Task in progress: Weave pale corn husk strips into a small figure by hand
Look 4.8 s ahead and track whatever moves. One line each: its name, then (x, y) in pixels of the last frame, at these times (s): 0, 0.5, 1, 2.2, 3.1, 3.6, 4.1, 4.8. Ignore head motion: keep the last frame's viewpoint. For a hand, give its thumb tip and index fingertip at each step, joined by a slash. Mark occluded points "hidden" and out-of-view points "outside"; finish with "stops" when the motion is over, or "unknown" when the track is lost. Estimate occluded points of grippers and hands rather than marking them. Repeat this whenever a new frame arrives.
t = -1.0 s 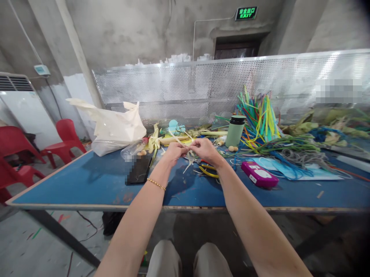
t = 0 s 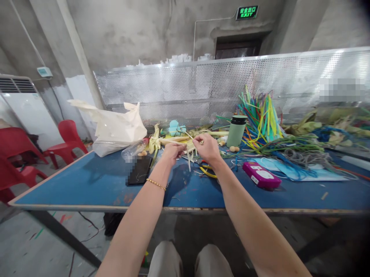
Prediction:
pale woven corn husk figure: (190, 148) (188, 148) (188, 148) (186, 149) (192, 151) (192, 152) (195, 154) (191, 149)
left hand: (190, 146)/(186, 147) (192, 144)/(188, 146) (192, 144)/(187, 146) (187, 145)/(180, 146) (195, 151)/(192, 151) (195, 152)/(190, 153) (198, 154)/(194, 156) (194, 148)/(191, 146)
right hand: (194, 142)/(193, 144) (189, 145)/(188, 150) (189, 145)/(190, 151) (187, 147)/(187, 152) (194, 145)/(193, 147) (199, 147)/(197, 149) (190, 144)/(192, 146) (190, 146)/(191, 150)

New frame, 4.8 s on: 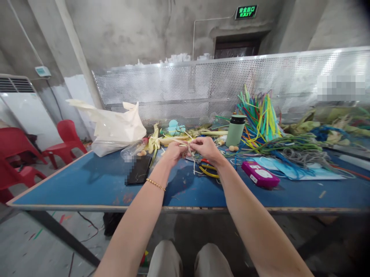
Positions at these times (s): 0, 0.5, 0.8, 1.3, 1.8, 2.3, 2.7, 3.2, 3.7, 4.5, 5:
left hand: (193, 148)/(190, 145) (193, 148)/(189, 148) (194, 149)/(190, 146) (194, 147)/(190, 143) (191, 150)/(189, 148) (192, 149)/(189, 150) (192, 148)/(190, 148) (190, 147)/(189, 150) (192, 156)/(191, 157) (196, 153)/(190, 156) (188, 147)/(186, 148)
right hand: (189, 145)/(190, 149) (190, 145)/(191, 148) (190, 146)/(192, 149) (190, 145)/(190, 147) (191, 146)/(193, 150) (189, 148)/(192, 153) (190, 145)/(193, 147) (190, 145)/(191, 148) (186, 147)/(183, 146) (188, 142)/(189, 143) (185, 145)/(188, 145)

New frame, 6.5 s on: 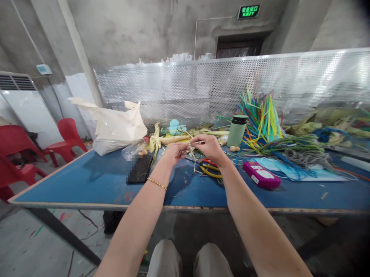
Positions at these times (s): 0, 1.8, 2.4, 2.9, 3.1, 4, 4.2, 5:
right hand: (190, 144)/(190, 145) (185, 146)/(187, 149) (190, 142)/(192, 146) (190, 143)/(193, 146) (191, 143)/(194, 145) (191, 143)/(194, 145) (191, 142)/(193, 147) (190, 149)/(193, 153)

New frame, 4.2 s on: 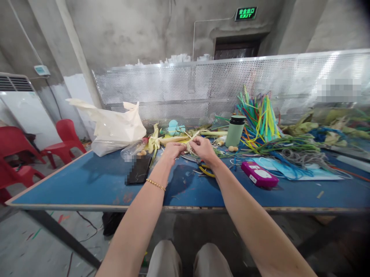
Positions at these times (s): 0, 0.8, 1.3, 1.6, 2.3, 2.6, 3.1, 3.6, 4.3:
right hand: (190, 143)/(192, 147) (189, 149)/(192, 154) (191, 148)/(188, 148) (190, 148)/(187, 146) (188, 145)/(187, 145) (188, 144)/(184, 143) (187, 144)/(187, 146) (190, 142)/(189, 144) (190, 142)/(191, 144)

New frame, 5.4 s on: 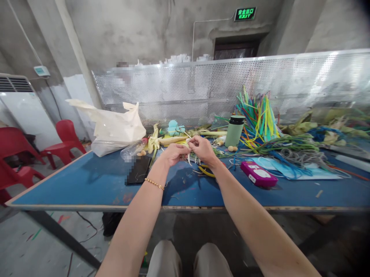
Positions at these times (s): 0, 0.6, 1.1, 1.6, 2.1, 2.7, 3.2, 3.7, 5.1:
left hand: (194, 151)/(188, 152) (191, 152)/(187, 151) (192, 153)/(187, 153) (187, 151)/(184, 150) (191, 156)/(187, 154) (189, 147)/(185, 148) (189, 150)/(185, 149) (186, 149)/(183, 149) (189, 153)/(184, 153)
right hand: (189, 144)/(189, 145) (186, 145)/(189, 149) (186, 146)/(190, 150) (192, 149)/(189, 147) (189, 143)/(189, 145) (192, 140)/(197, 151) (189, 147)/(194, 152) (195, 145)/(191, 143) (189, 147)/(192, 151)

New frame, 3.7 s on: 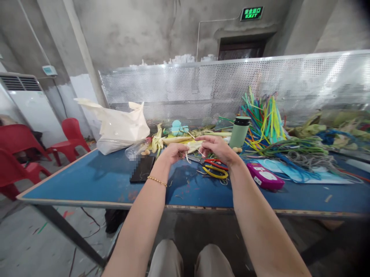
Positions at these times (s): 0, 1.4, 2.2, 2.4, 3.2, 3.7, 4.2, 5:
right hand: (199, 145)/(195, 144) (193, 147)/(196, 151) stops

